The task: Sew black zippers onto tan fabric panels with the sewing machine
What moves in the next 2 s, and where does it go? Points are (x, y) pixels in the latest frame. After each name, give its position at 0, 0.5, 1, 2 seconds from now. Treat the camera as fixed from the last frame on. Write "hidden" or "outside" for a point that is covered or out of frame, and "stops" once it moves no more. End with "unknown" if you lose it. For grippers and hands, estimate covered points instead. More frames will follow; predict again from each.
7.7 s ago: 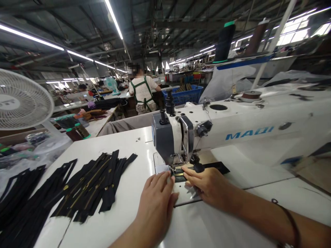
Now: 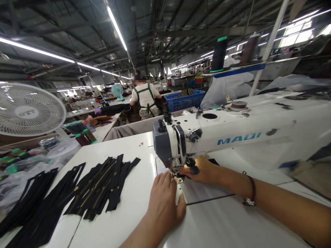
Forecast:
tan fabric panel with black zipper: (194, 164) (199, 180) (206, 201) (218, 202)

